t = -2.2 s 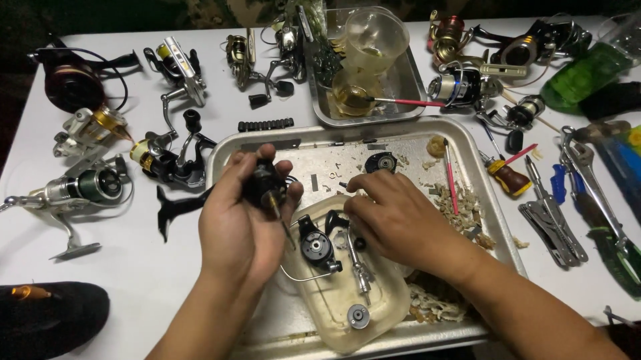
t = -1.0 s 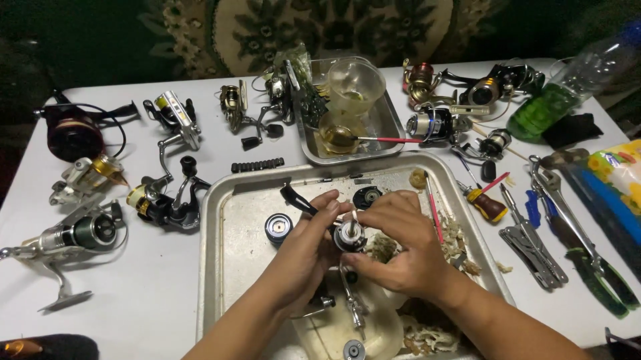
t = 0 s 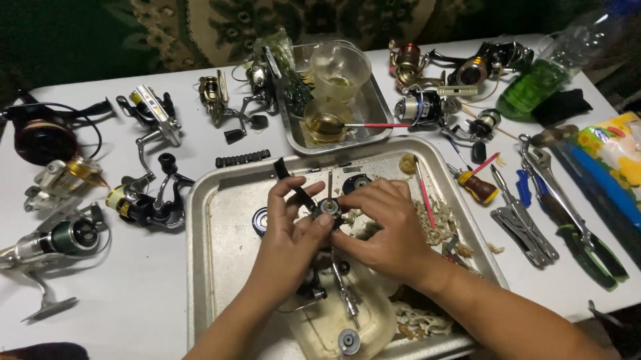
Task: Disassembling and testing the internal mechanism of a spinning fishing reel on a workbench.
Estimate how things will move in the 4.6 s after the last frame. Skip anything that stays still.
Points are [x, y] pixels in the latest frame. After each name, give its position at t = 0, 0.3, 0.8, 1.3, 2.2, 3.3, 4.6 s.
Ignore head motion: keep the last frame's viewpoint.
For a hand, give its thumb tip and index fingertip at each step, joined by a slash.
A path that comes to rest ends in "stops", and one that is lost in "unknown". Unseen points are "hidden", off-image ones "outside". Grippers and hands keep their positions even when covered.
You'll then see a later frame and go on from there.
black spinning reel body with shaft: [324, 211] [307, 212] [276, 195] [285, 198] [305, 214] [304, 213] [286, 200]
thin metal screwdriver: hidden hidden [423, 259] [426, 261] [358, 225] [351, 226] [352, 214]
left hand: [329, 216]/[307, 183] [315, 213]/[310, 194] [275, 195]/[282, 173] [302, 206]/[302, 184] [328, 225]/[329, 203] [327, 224]/[330, 201] [308, 212]/[308, 182]
right hand: [329, 235]/[336, 205] [325, 242]/[326, 190] [431, 240]/[425, 232] [439, 272]/[440, 268] [387, 238]/[365, 221] [376, 240]/[357, 220] [384, 229]/[363, 210]

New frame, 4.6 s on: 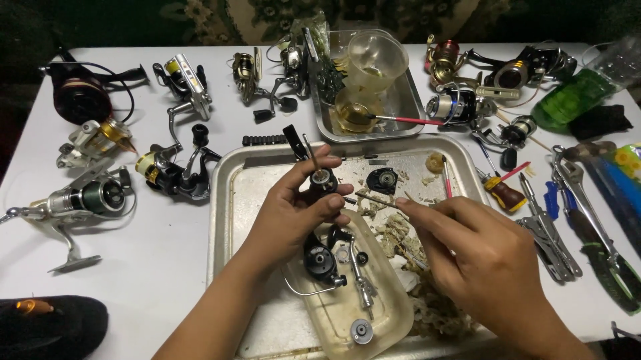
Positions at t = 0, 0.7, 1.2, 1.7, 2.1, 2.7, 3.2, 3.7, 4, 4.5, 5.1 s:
black spinning reel body with shaft: [319, 184] [327, 193] [326, 193] [326, 194] [329, 196] [327, 193] [327, 193] [331, 197] [329, 194] stops
thin metal screwdriver: [389, 204] [375, 203] [374, 202] [371, 200] [373, 209] [371, 205] [371, 206] [373, 210] [371, 208] [369, 200] [373, 202]
left hand: [341, 198]/[341, 168] [349, 211]/[351, 180] [352, 205]/[354, 181] [352, 206]/[354, 180] [356, 210]/[357, 183] [352, 205]/[351, 176] [352, 205]/[350, 179] [357, 211]/[359, 188] [354, 207]/[355, 182] [350, 203]/[348, 176] [352, 208]/[348, 172]
right hand: [417, 223]/[399, 201] [401, 215]/[381, 195] [399, 218]/[376, 194] [398, 218]/[374, 194] [394, 226]/[369, 201] [396, 227]/[370, 199] [393, 224]/[369, 198] [398, 239]/[372, 201] [398, 230]/[371, 197] [395, 215]/[369, 192] [400, 216]/[378, 190]

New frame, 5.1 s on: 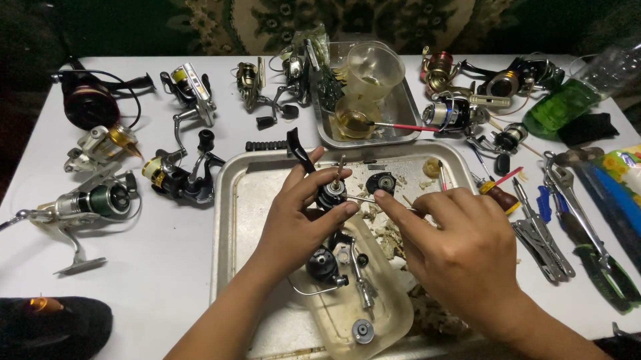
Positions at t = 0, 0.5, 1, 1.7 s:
left hand: [354, 208]/[349, 174] [352, 205]/[344, 174] [349, 200]/[341, 170] [347, 198]/[335, 167]
right hand: [400, 216]/[379, 191] [399, 216]/[372, 193] [401, 227]/[367, 195] [401, 231]/[361, 192]

